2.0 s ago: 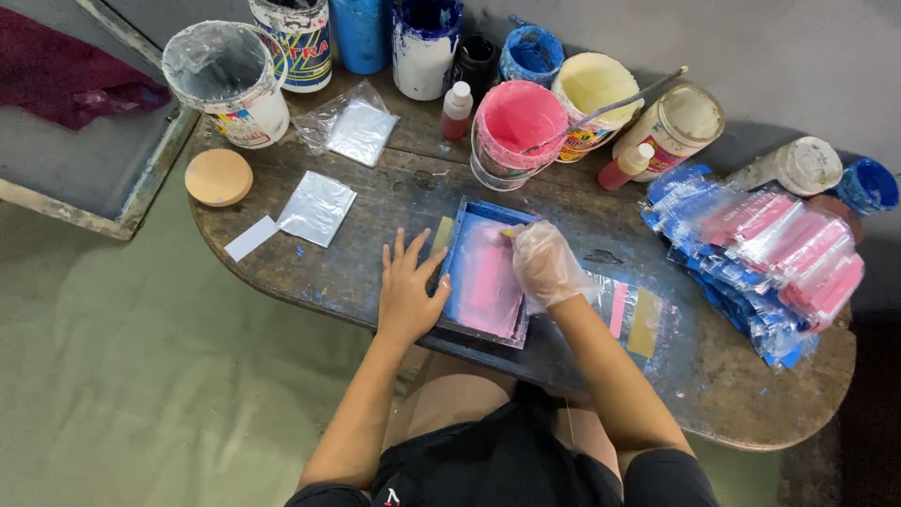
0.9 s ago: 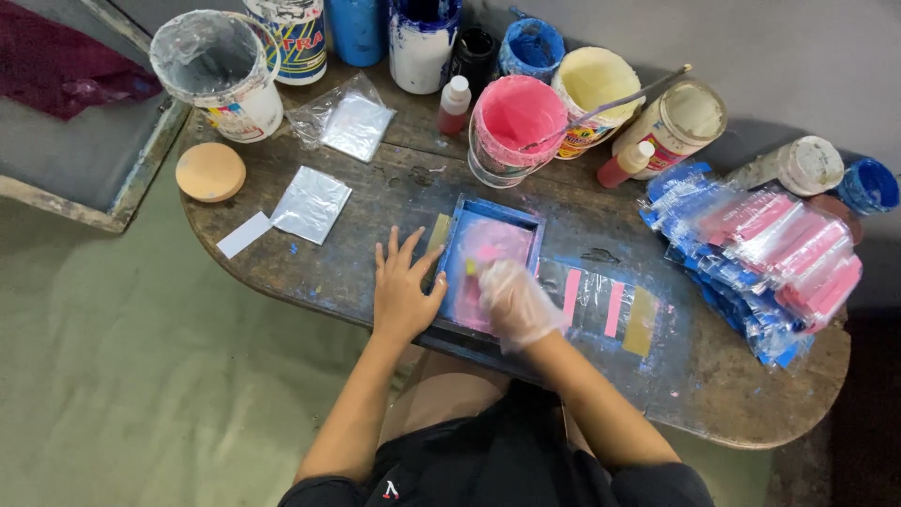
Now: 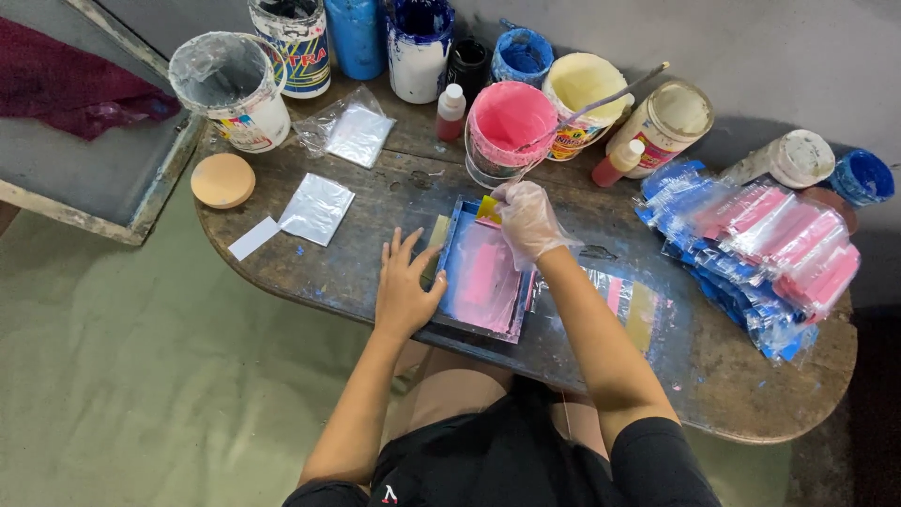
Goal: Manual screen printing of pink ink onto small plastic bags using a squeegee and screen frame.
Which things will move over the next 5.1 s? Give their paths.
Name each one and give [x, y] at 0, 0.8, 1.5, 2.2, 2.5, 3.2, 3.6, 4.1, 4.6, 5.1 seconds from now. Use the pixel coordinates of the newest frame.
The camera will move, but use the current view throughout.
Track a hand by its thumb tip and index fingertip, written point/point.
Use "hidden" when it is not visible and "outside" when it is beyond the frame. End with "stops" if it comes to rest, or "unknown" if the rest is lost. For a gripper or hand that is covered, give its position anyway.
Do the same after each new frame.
blue wooden screen frame: [483, 276] [489, 272] [487, 270] [482, 264] [432, 233] [407, 223] stops
small yellow squeegee: [490, 211] [430, 159] stops
clear plastic bag strip with pink stripes: [602, 293] [602, 293] [602, 293] [602, 293] [602, 293] [602, 293] [602, 293] [573, 291] [597, 304] [586, 311]
left hand: [443, 275]/[441, 249] [438, 263]/[426, 239] [446, 266]/[430, 267] [438, 263]/[424, 261] [386, 236]/[371, 237] [363, 221]/[345, 219] [458, 241]/[462, 236] [466, 237]/[465, 237] [506, 267]/[503, 274] [509, 293]/[507, 298]
right hand: [488, 216]/[485, 206] [630, 288]/[639, 289] [625, 291]/[641, 295] [630, 290]/[643, 294] [631, 290]/[644, 292] [630, 292]/[644, 293] [651, 288]/[650, 296] [663, 291]/[656, 294] [664, 296]/[659, 282] [643, 288]/[636, 275]

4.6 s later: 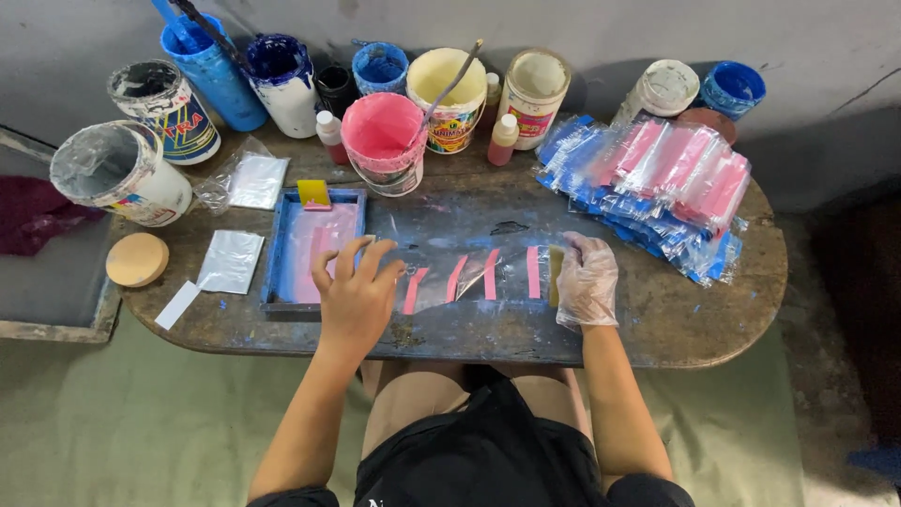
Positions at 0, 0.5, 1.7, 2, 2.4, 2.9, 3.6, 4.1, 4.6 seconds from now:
clear plastic bag strip with pink stripes: [473, 276] [472, 286] [674, 190] [662, 165] stops
blank clear plastic bag strip: hidden hidden hidden hidden hidden hidden [254, 234] [243, 245] [227, 263]
left hand: [398, 265]/[396, 273] [400, 288]/[400, 293] [582, 127]/[585, 112] [605, 108]/[611, 96] [587, 136]/[593, 119] [458, 193]/[453, 170] [268, 258]/[248, 245] [224, 256]/[225, 258] [236, 264]/[215, 256]
right hand: [572, 250]/[565, 238] [553, 249]/[545, 238] [792, 208]/[776, 219] [776, 188]/[772, 190] [771, 223]/[770, 209] [511, 219]/[507, 189] [284, 208]/[271, 193] [279, 215]/[267, 210] [217, 261]/[217, 256]

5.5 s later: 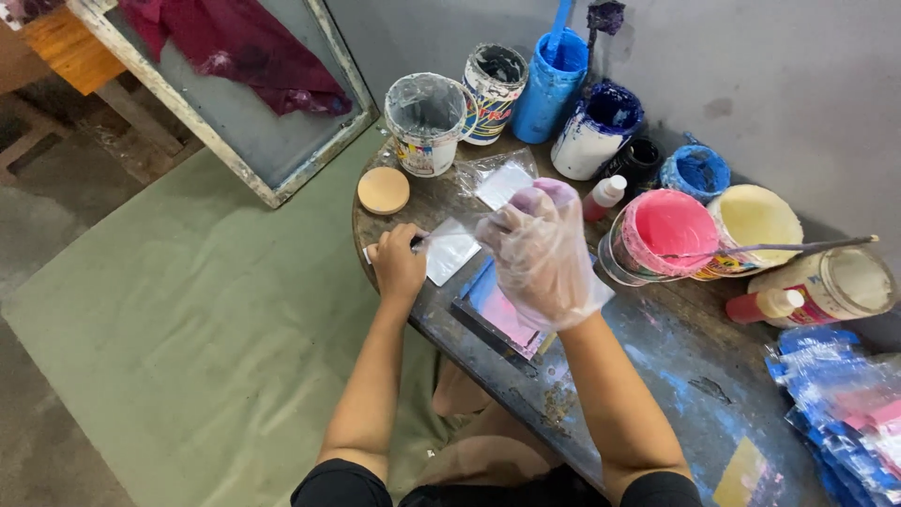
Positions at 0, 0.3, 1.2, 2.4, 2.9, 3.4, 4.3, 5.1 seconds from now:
blank clear plastic bag strip: [453, 241] [467, 245] [687, 415] [683, 419] [688, 416] [687, 413] [678, 417] [678, 417]
left hand: [422, 248]/[424, 241] [423, 245]/[425, 240] [532, 320]/[530, 326] [632, 414]/[629, 362] [628, 410]/[627, 359] [633, 395]/[614, 341] [642, 362]/[655, 325] [628, 355]/[631, 313]
right hand: [493, 229]/[495, 239] [519, 237]/[524, 247] [802, 465]/[780, 457] [733, 467]/[736, 476] [730, 469]/[748, 464] [728, 468]/[754, 460] [677, 381]/[694, 349] [756, 435]/[778, 393]

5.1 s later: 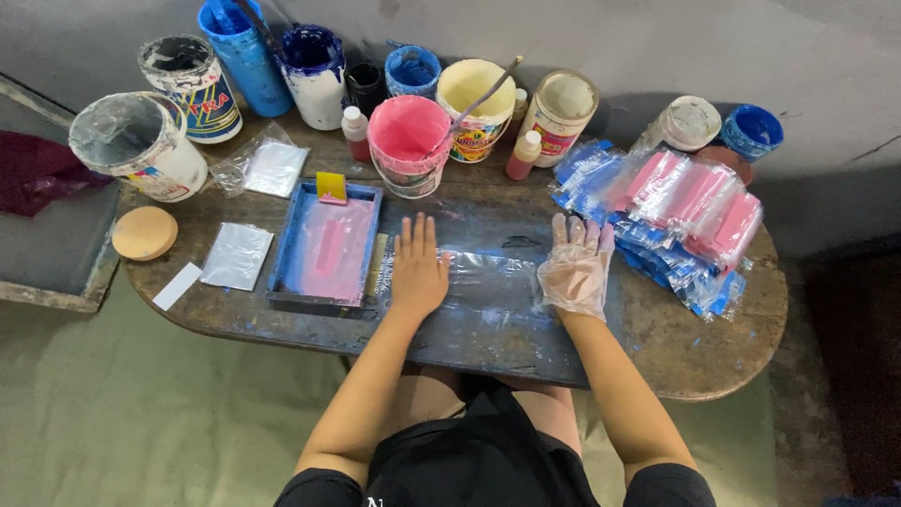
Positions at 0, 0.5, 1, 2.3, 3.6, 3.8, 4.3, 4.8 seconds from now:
blue wooden screen frame: [327, 246] [327, 246] [327, 246] [327, 246] [332, 246] [328, 246] [362, 273] [504, 293]
left hand: [446, 255]/[430, 220] [516, 249]/[521, 284] [492, 237]/[482, 268] [389, 262]/[397, 256] [274, 285]/[279, 277] [276, 288]/[280, 278] [322, 331]/[309, 316] [454, 338]/[450, 320]
right hand: [560, 260]/[559, 219] [556, 251]/[558, 218] [564, 249]/[564, 219] [530, 255]/[519, 240] [385, 275]/[383, 273] [381, 275]/[381, 274] [410, 305]/[413, 298] [537, 343]/[538, 330]

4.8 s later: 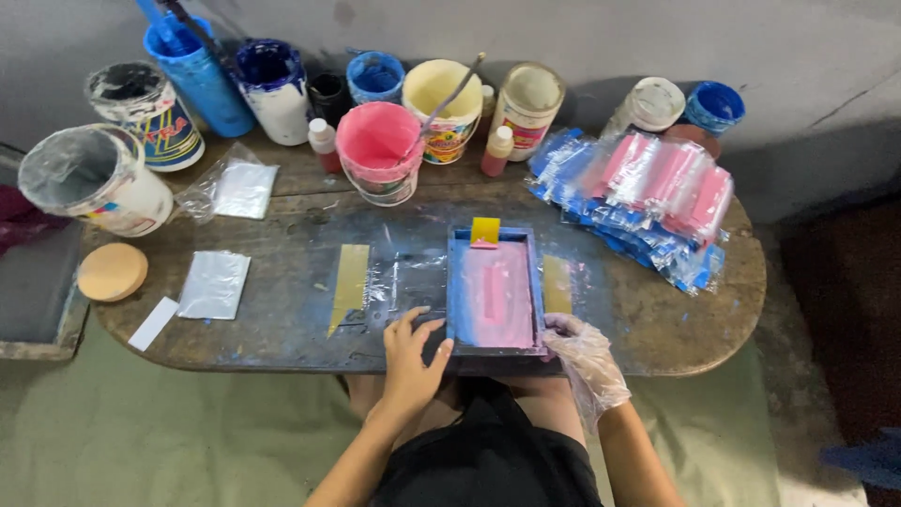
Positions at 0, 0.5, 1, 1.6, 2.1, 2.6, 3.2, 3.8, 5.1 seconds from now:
blue wooden screen frame: [494, 293] [546, 287] [541, 288] [555, 289] [544, 286] [534, 284] stops
left hand: [450, 343]/[443, 326] [503, 340]/[494, 323] [497, 339]/[490, 321] [514, 338]/[505, 320] [505, 338]/[498, 320] [493, 337]/[486, 319] [490, 338]/[479, 309] [496, 355]/[479, 311] [502, 326]/[496, 270]
right hand: [533, 338]/[532, 325] [591, 334]/[588, 317] [586, 336]/[583, 318] [603, 336]/[599, 318] [588, 335]/[587, 318] [577, 333]/[573, 316] [591, 324]/[589, 312] [593, 315]/[590, 304] [582, 262]/[578, 251]

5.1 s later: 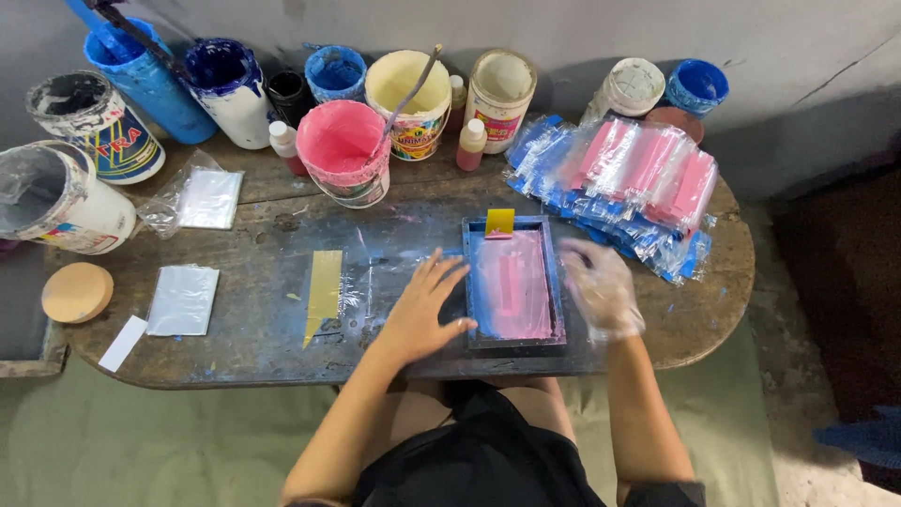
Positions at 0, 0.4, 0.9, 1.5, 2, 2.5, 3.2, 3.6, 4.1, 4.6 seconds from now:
small yellow squeegee: [498, 224] [498, 222] [508, 243] [503, 292] [516, 232] [511, 280] [514, 246] [488, 256] [505, 276] [505, 326]
left hand: [479, 327]/[471, 268] [478, 318]/[474, 252] stops
right hand: [559, 256]/[556, 244] [509, 214]/[503, 202] [515, 255]/[521, 248] [519, 290]/[529, 295] [540, 248]/[545, 250] [520, 304]/[527, 315] [522, 261]/[527, 275] [509, 290]/[508, 264] [531, 302]/[526, 281] [524, 330]/[518, 313]

